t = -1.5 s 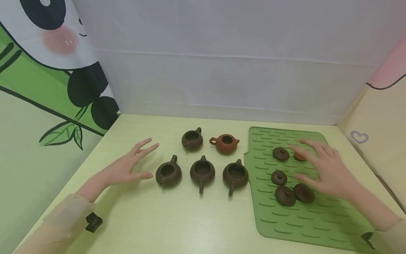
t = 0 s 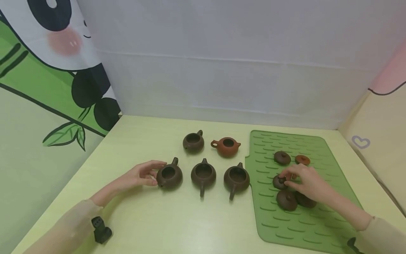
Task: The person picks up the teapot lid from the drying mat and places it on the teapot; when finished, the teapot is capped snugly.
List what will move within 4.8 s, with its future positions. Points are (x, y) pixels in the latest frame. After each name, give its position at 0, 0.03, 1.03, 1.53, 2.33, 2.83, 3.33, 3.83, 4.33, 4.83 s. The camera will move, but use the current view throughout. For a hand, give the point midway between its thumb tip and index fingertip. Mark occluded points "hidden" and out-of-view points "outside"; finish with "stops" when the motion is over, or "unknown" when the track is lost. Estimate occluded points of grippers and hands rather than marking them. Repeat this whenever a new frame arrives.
small dark brown teapot lid: (280, 181) (280, 181) (264, 167) (225, 155) (175, 159) (169, 168) stops
right hand: (276, 181) (276, 181) (260, 167) (225, 155) (173, 158) (165, 166) (164, 169) (164, 170) (167, 167) (194, 163)

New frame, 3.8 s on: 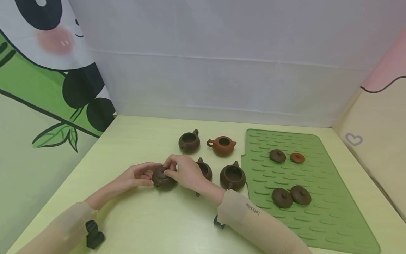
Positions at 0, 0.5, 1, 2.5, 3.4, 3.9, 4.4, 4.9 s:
left hand: (152, 173) (153, 173) (152, 172) (153, 173) (153, 173) (153, 155) (181, 161) (188, 166)
right hand: (159, 170) (161, 166) (190, 162) (271, 177) (274, 188) (276, 194) (277, 195) (277, 197)

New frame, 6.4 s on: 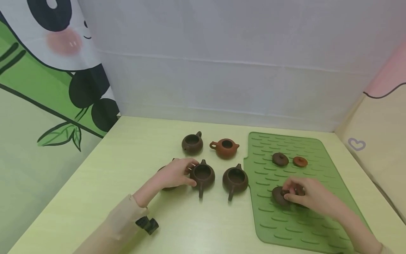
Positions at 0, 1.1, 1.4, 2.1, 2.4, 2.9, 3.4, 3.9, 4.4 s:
large dark brown teapot lid: (282, 196) (238, 168) (224, 164) (209, 163) (207, 165) (204, 168) (202, 172) stops
right hand: (277, 194) (235, 167) (222, 163) (207, 160) (204, 162) (200, 165) (198, 168) stops

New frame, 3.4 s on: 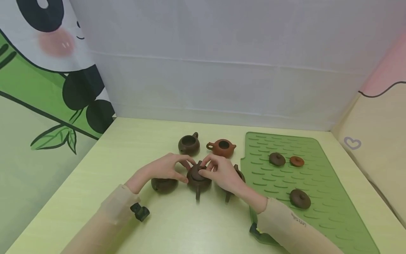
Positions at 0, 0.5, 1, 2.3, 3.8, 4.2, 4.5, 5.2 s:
left hand: (187, 173) (187, 173) (187, 174) (190, 167) (220, 171) (220, 174) stops
right hand: (195, 170) (195, 172) (196, 171) (256, 162) (293, 187) (296, 193) (298, 196) (296, 197)

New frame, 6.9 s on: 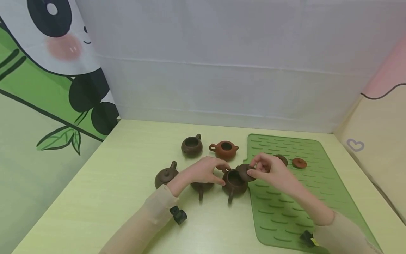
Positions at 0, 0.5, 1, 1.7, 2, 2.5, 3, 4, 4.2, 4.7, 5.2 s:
large dark brown teapot lid: (247, 173) (239, 173) (236, 176) stops
left hand: (222, 176) (222, 176) (221, 176) (221, 176) (220, 170) (197, 141) (181, 140) (180, 145) stops
right hand: (243, 170) (236, 171) (233, 173) (230, 176) (231, 176) (231, 176) (231, 176) (254, 158) (264, 152) (275, 157) (275, 158)

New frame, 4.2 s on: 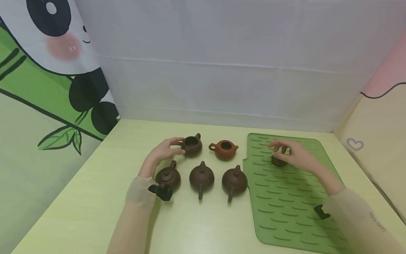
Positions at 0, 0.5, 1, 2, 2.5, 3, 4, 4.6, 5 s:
small dark brown teapot lid: (279, 160) (279, 160) (279, 161) (241, 134) (210, 125) (197, 126) (190, 141) stops
right hand: (264, 151) (274, 157) (274, 157) (237, 131) (206, 123) (193, 123) (187, 137) (187, 135) (195, 127)

